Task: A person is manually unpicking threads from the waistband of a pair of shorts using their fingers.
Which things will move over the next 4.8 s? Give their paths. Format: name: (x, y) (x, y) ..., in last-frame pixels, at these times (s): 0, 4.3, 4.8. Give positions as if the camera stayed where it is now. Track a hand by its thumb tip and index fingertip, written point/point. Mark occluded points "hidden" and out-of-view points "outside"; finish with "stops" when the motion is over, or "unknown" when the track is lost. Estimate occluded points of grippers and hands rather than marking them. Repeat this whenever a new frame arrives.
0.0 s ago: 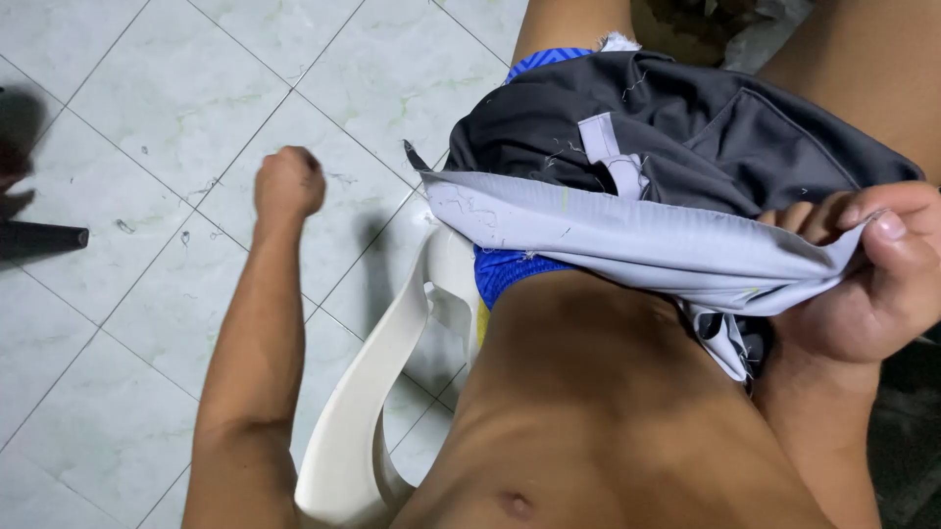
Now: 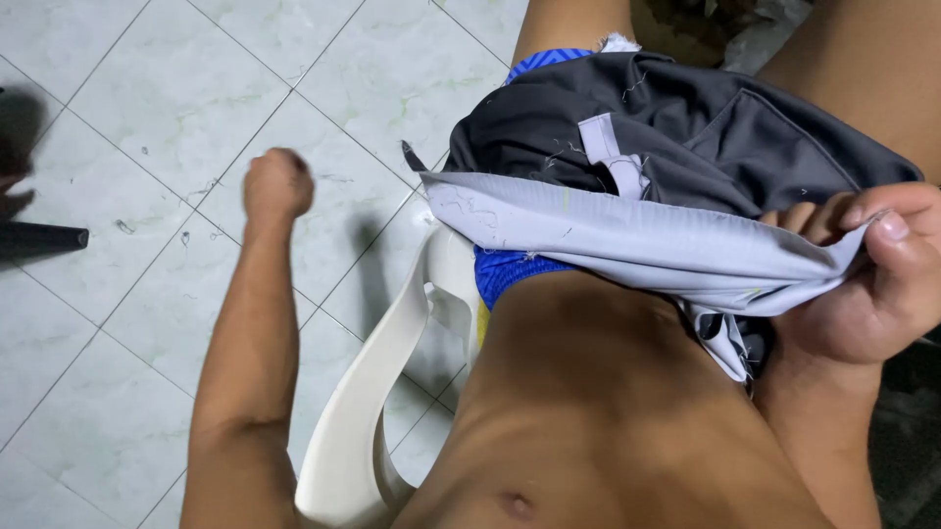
dark gray shorts with light lining: (662, 206) (692, 4) (829, 19)
left hand: (288, 179)/(301, 179) outside outside

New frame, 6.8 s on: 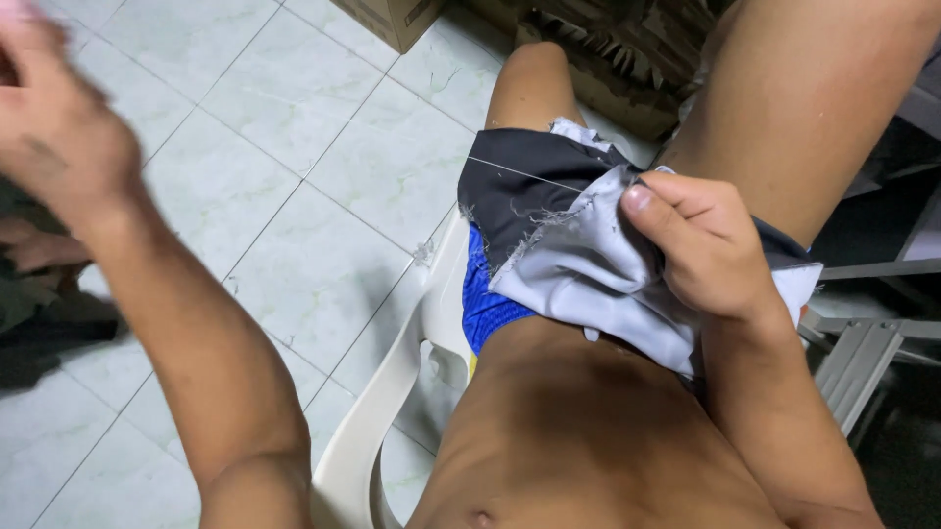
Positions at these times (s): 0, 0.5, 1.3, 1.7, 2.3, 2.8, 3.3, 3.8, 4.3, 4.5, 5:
dark gray shorts with light lining: (603, 242) (595, 243) (610, 255) (616, 246) (605, 244) (608, 229) (616, 240) (636, 254) (634, 254) (635, 257) (618, 245)
right hand: (631, 192)/(661, 242) (658, 177)/(668, 218) (626, 194)/(611, 203) (622, 197)/(633, 239) (671, 176)/(659, 206) (728, 148)/(702, 157) (688, 168)/(658, 189) (667, 185)/(637, 205) (662, 186)/(637, 212) (655, 191)/(643, 225) (667, 184)/(644, 214)

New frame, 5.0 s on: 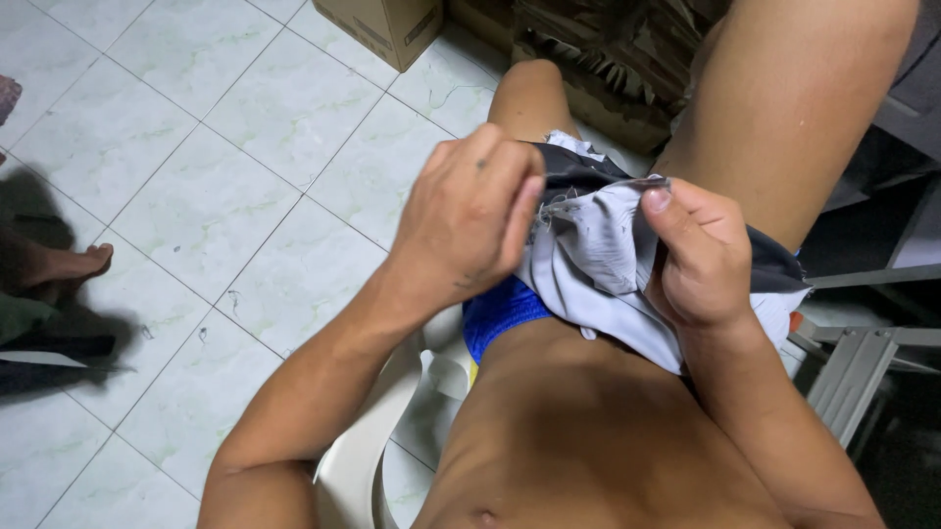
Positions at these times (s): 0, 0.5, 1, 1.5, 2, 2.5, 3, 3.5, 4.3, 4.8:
left hand: (534, 178)/(529, 179) (524, 193)/(519, 187) (569, 209)/(571, 207) (538, 208)/(537, 207) (569, 215)/(568, 215) (542, 213)/(541, 211) (550, 211)/(552, 213) (563, 218)/(565, 218) (556, 207)/(556, 209) (572, 234)/(580, 216)
right hand: (655, 191)/(634, 220) (664, 180)/(644, 210) (662, 192)/(626, 194) (678, 183)/(642, 194) (659, 191)/(626, 211) (686, 178)/(649, 198) (685, 179)/(649, 194) (693, 178)/(654, 198) (696, 173)/(661, 191) (708, 181)/(668, 192)

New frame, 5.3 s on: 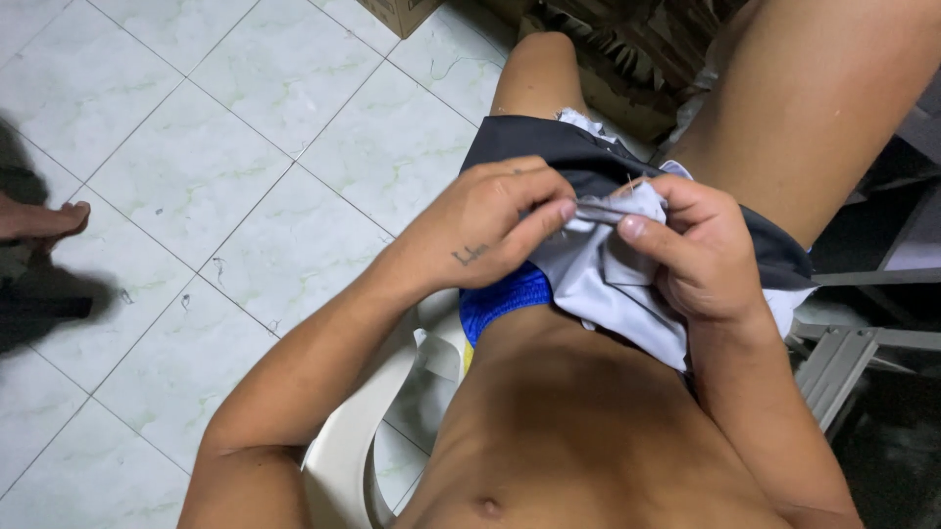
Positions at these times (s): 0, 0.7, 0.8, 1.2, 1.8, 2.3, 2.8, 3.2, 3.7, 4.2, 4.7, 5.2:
left hand: (570, 207)/(565, 217) (551, 189)/(562, 165) (564, 201)/(569, 182) (569, 203)/(568, 208) (562, 205)/(566, 207) (538, 208)/(540, 216) (498, 191)/(489, 192) (577, 198)/(572, 173) (579, 203)/(580, 197) (538, 191)/(536, 200) (583, 208)/(582, 184) (538, 173)/(531, 195)
right hand: (619, 228)/(622, 212) (659, 193)/(667, 196) (660, 193)/(667, 196) (663, 199)/(669, 202) (662, 205)/(664, 206) (670, 204)/(667, 206) (711, 183)/(672, 177) (706, 185)/(645, 176) (700, 191)/(649, 185) (710, 192)/(653, 189) (710, 189)/(657, 175) (719, 187)/(678, 184)

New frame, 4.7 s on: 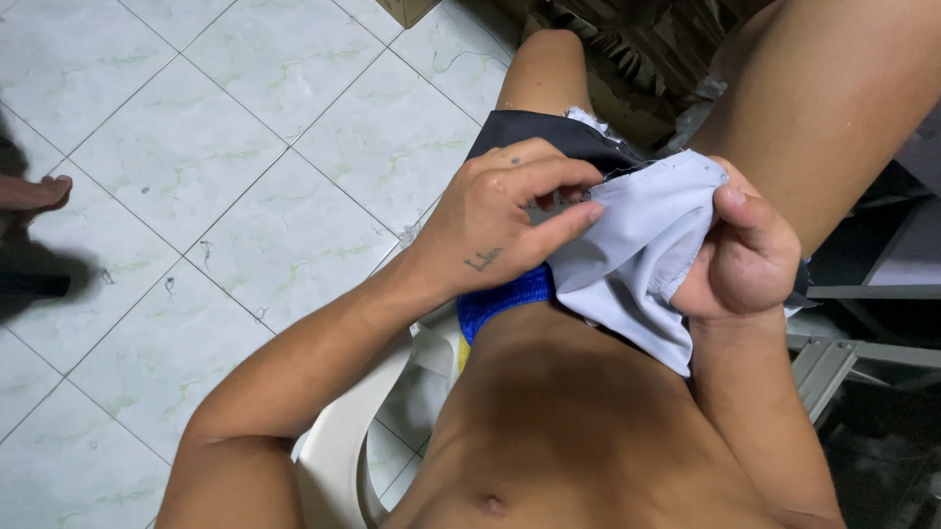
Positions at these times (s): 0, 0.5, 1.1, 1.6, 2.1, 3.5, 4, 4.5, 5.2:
left hand: (597, 208)/(598, 184) (555, 170)/(545, 192) (593, 206)/(593, 221) (548, 173)/(539, 186) (611, 224)/(619, 226) (511, 135)/(514, 187) (591, 224)/(595, 230) (616, 244)/(606, 255) (595, 227)/(600, 214)
right hand: (724, 195)/(672, 178) (733, 194)/(693, 188) (716, 205)/(670, 212) (731, 205)/(704, 217) (662, 242)/(661, 221) (688, 205)/(692, 198) (718, 219)/(729, 193) (666, 253)/(697, 159) (630, 263)/(615, 253)

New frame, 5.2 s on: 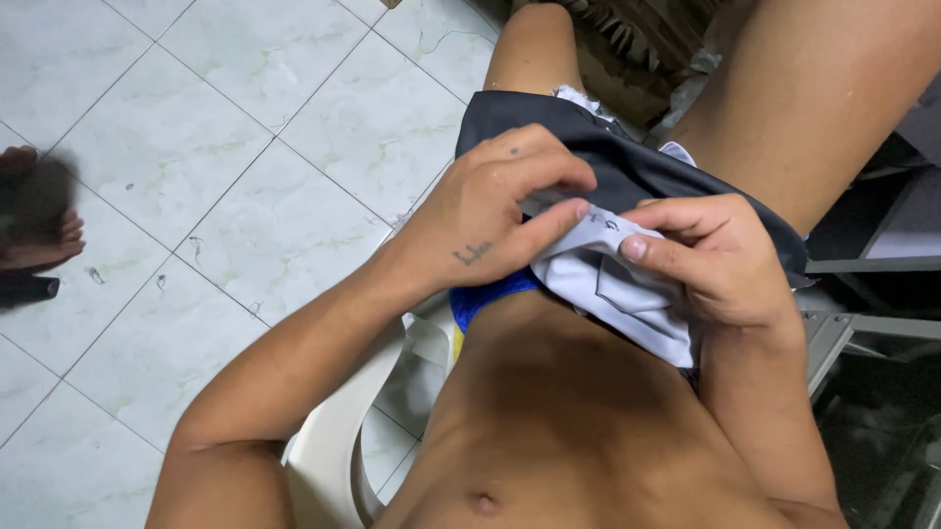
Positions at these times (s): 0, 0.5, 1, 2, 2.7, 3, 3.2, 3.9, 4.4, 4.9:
left hand: (583, 210)/(588, 197) (596, 224)/(591, 225) (538, 178)/(534, 182) (551, 195)/(540, 200) (215, 17)/(215, 45) (129, 98)/(120, 112) (121, 107)/(97, 108) (546, 185)/(549, 191) (363, 89)/(367, 100) (77, 84)/(69, 120)
right hand: (621, 247)/(606, 236) (614, 246)/(597, 230) (619, 247)/(604, 228) (624, 238)/(607, 219) (627, 244)/(617, 225) (634, 236)/(622, 219) (639, 235)/(622, 217) (661, 226)/(645, 221) (685, 223)/(667, 225) (689, 208)/(674, 218)

